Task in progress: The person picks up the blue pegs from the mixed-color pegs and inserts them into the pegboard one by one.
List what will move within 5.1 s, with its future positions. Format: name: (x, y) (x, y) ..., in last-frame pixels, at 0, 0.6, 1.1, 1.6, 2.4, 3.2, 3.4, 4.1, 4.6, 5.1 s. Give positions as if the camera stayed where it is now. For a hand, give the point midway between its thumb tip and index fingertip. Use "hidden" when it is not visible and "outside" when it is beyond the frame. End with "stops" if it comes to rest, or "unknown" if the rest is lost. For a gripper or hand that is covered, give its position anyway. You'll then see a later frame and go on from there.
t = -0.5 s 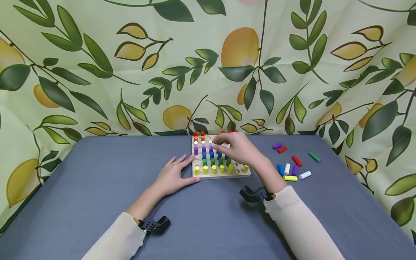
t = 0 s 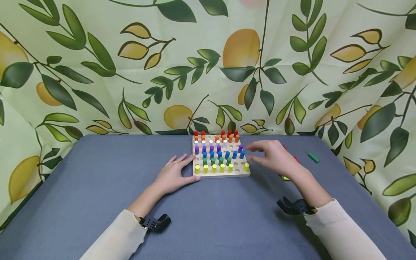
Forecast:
blue cylindrical peg: (280, 168) (280, 168) (280, 166) (278, 168) (273, 168) (273, 160) (271, 155) (258, 133) (237, 128) (212, 130)
right hand: (250, 155) (274, 165) (278, 167) (279, 169) (275, 167) (275, 161) (273, 157) (258, 135) (237, 130) (211, 128)

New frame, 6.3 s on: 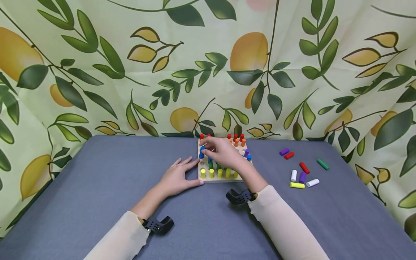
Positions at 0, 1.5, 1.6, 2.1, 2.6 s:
right hand: (202, 150) (201, 159) stops

